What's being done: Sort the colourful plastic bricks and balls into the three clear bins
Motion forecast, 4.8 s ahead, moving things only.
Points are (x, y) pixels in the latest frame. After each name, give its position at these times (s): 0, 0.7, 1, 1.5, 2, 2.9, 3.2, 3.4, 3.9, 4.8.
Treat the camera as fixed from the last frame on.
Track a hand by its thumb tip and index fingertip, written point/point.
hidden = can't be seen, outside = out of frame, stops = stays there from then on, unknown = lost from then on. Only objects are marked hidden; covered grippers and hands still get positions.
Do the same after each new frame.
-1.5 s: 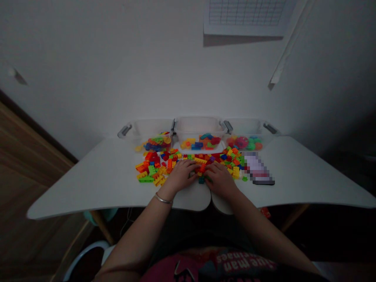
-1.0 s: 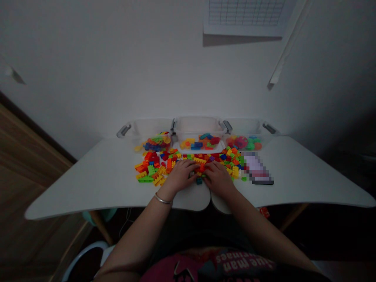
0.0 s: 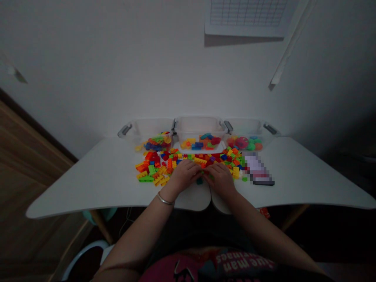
small green plastic piece: (203, 171) (160, 131) hidden hidden hidden hidden hidden hidden hidden hidden
small green plastic piece: hidden hidden hidden hidden hidden hidden hidden hidden (210, 164) (177, 146)
left hand: (201, 172)/(201, 170) (158, 133)/(158, 129) (161, 138)/(163, 135) (171, 147)/(169, 132) (202, 174)/(203, 162) (202, 174)/(201, 163) (202, 174)/(201, 163) (202, 174)/(201, 163) (200, 171)/(200, 162) (176, 147)/(173, 146)
right hand: (203, 173)/(203, 171) (207, 173)/(204, 172) (210, 172)/(206, 171) (225, 170)/(216, 163) (224, 168)/(216, 165) (217, 166)/(217, 166) (215, 167)/(217, 166) (215, 166)/(217, 166) (211, 166)/(210, 163) (220, 170)/(216, 167)

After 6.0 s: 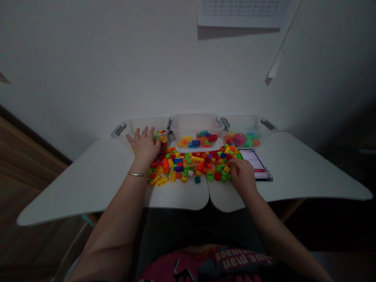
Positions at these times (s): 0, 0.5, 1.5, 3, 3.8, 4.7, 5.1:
small round green piece: hidden hidden hidden hidden (190, 166) (177, 148) (144, 128)
left hand: (159, 139)/(155, 129) (194, 166)/(193, 156) (192, 166)/(192, 158) (194, 166)/(196, 162) (195, 168)/(195, 166) (176, 151)/(173, 148) (143, 133)/(144, 129)
right hand: (234, 166)/(227, 163) (235, 168)/(227, 163) (239, 174)/(235, 168) (201, 169)/(199, 156) (200, 170)/(196, 165) (214, 169)/(212, 169) (214, 170)/(211, 170)

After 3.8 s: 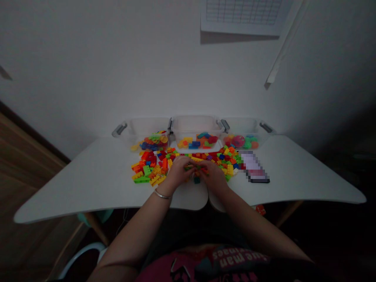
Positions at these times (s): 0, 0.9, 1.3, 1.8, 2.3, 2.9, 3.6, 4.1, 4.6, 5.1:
small round green piece: (190, 166) (178, 148) (147, 128) hidden hidden hidden hidden hidden hidden hidden
lime green square brick: (209, 177) (209, 177) (209, 177) (209, 177) (209, 177) (209, 176) (216, 167) (222, 145) (209, 127) hidden
left hand: (195, 168)/(195, 166) (177, 150)/(174, 148) (145, 132)/(147, 129) (158, 141)/(157, 134) (175, 147)/(171, 134) (192, 167)/(193, 160) stops
right hand: (200, 170)/(197, 166) (214, 170)/(212, 170) (214, 171)/(211, 171) (214, 171)/(211, 171) (212, 173)/(210, 170) (208, 178)/(207, 172) (216, 169)/(212, 164) (220, 149)/(218, 140) (210, 130)/(206, 124) (203, 139)/(203, 130)

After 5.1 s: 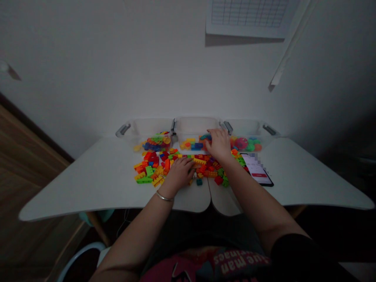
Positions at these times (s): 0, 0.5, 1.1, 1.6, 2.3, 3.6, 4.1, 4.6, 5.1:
small purple brick: (212, 161) (212, 161) (212, 161) (223, 145) hidden hidden hidden hidden hidden
small orange brick: hidden hidden hidden hidden hidden (208, 160) (213, 155) (224, 128) hidden
right hand: (207, 141)/(207, 131) (213, 149)/(211, 146) (212, 163)/(211, 160) (223, 145)/(222, 140) (211, 139)/(210, 132) (211, 163)/(204, 160) (215, 158)/(211, 153) (226, 131)/(222, 126) (212, 142)/(210, 131)

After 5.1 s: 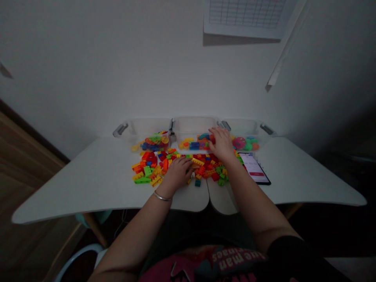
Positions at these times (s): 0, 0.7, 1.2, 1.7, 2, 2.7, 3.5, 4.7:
long yellow brick: (198, 161) (198, 161) (197, 163) (200, 158) (204, 155) (208, 128) (203, 139) (203, 139)
left hand: (192, 169)/(194, 163) (192, 169)/(194, 162) (192, 169)/(194, 162) (192, 169)/(194, 163) (192, 169)/(193, 162) (192, 171)/(193, 162) (193, 171)/(194, 163) (198, 179)/(195, 160)
right hand: (211, 142)/(208, 131) (203, 164)/(201, 158) (204, 165)/(203, 165) (206, 163)/(205, 164) (210, 158)/(209, 154) (216, 134)/(210, 131) (208, 149)/(205, 138) (203, 172)/(200, 164)

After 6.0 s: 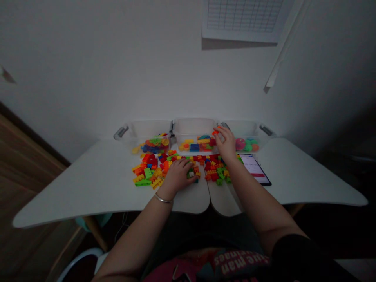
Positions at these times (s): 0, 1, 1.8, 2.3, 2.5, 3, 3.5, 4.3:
small blue brick: hidden (224, 160) (223, 160) (223, 158) (222, 148) (219, 128) hidden hidden
right hand: (215, 134)/(214, 129) (223, 141)/(222, 134) (225, 161)/(223, 158) (220, 161)/(219, 156) (222, 152)/(221, 146) (221, 131)/(217, 130) (216, 139)/(214, 132) (223, 157)/(229, 149)

